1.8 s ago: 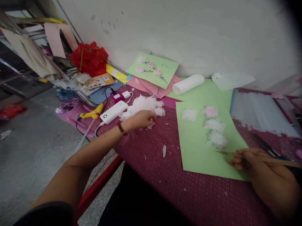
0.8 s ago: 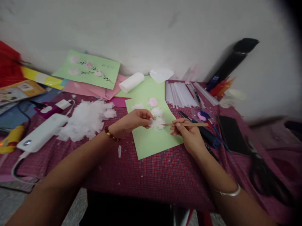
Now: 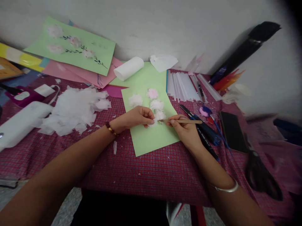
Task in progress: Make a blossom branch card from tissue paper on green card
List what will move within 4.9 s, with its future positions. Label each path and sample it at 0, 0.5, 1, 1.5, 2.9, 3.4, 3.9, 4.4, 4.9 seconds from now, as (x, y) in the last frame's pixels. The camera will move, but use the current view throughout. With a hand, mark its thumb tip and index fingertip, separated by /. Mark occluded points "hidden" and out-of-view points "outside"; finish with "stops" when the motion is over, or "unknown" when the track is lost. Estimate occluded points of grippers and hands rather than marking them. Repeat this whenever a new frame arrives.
thin wooden stick: (182, 121) (192, 121) (183, 125) (170, 133) hidden hidden (189, 122) (182, 131) (183, 128)
small white tissue piece: (153, 124) (161, 119) (162, 118) (158, 117) hidden hidden hidden hidden hidden
small white tissue piece: hidden hidden hidden hidden (84, 128) (77, 131) (93, 120) (154, 114) (154, 125)
left hand: (154, 124)/(153, 122) (157, 121)/(158, 123) (158, 121)/(159, 123) (152, 109)/(152, 109) (86, 132)/(82, 135) (79, 125)/(77, 128) (89, 116)/(85, 120) (151, 112)/(153, 110) (150, 124)/(152, 126)
right hand: (171, 120)/(169, 120) (180, 118)/(179, 120) (173, 123)/(171, 127) (166, 131)/(162, 133) unknown

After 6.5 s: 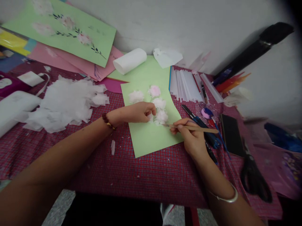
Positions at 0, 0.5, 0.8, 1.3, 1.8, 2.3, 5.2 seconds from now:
thin wooden stick: (191, 128) (187, 126) (186, 125) (189, 128) (183, 130) (171, 141) hidden
small white tissue piece: (151, 117) (148, 116) (160, 121) (162, 119) (161, 118) (160, 118) hidden
left hand: (145, 119)/(153, 117) (143, 118)/(145, 120) (154, 124)/(154, 126) (155, 121)/(156, 122) (153, 119)/(157, 119) (151, 118)/(155, 117) (60, 142)/(69, 133)
right hand: (177, 124)/(174, 126) (175, 122)/(171, 123) (174, 121)/(171, 122) (177, 124)/(174, 126) (172, 126)/(167, 128) (166, 135)/(160, 133) unknown

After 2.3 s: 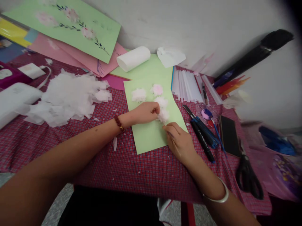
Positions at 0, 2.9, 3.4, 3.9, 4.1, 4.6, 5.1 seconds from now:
thin wooden stick: (172, 139) hidden hidden hidden (193, 123) (187, 122) (188, 120)
small white tissue piece: hidden hidden (33, 111) (69, 110) (144, 105) (160, 114) (163, 119)
left hand: (153, 116)/(157, 116) (64, 136)/(73, 127) (25, 126)/(43, 116) (68, 107)/(68, 107) (143, 105)/(143, 101) (158, 111)/(158, 113) (159, 120)/(159, 123)

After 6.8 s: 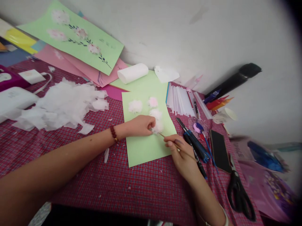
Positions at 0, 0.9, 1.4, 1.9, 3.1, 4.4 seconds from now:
thin wooden stick: (178, 148) (193, 124) (183, 117) stops
left hand: (149, 132)/(152, 129) (157, 141)/(162, 130) (153, 137)/(159, 133) (155, 132)/(161, 125) (155, 132)/(160, 133) (154, 130)/(157, 131)
right hand: (170, 142)/(165, 141) (184, 121)/(180, 121) (176, 118)/(172, 120) (173, 120)/(170, 123) stops

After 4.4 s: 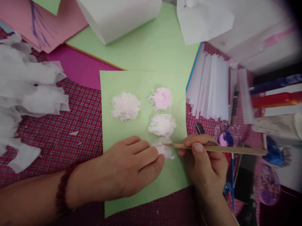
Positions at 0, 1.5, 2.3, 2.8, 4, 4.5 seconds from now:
thin wooden stick: (213, 149) (212, 141) (201, 137) (221, 141) (164, 181) (148, 173)
green card with four tissue blossoms: (145, 138) (145, 138) (145, 138) (145, 138) (129, 146) (134, 143)
left hand: (153, 161)/(159, 160) (154, 165)/(161, 156) (149, 162)/(161, 135) (140, 118)/(141, 117) (101, 202)/(102, 203) (111, 195)/(108, 197)
right hand: (194, 143)/(186, 148) (198, 137)/(189, 144) (184, 137)/(181, 149) (219, 130)/(201, 132) (147, 174)/(140, 162) (144, 162)/(135, 155)

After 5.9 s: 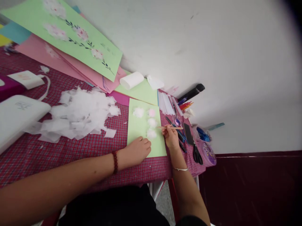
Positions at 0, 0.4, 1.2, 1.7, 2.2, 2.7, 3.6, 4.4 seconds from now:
thin wooden stick: (171, 128) (172, 123) (176, 122) (170, 124) (171, 117) (167, 118) (169, 118) (167, 119)
left hand: (146, 152)/(147, 151) (146, 150)/(146, 149) (149, 147)/(151, 148) (147, 149)/(148, 149) (147, 149)/(150, 148) (146, 150)/(149, 148) (142, 137)/(142, 131) (139, 138)/(139, 131)
right hand: (168, 126)/(165, 127) (169, 122)/(166, 123) (171, 120)/(168, 122) (165, 122)/(161, 125) (167, 116)/(164, 117) (163, 116)/(160, 118) (164, 116)/(162, 118) (162, 118)/(160, 120)

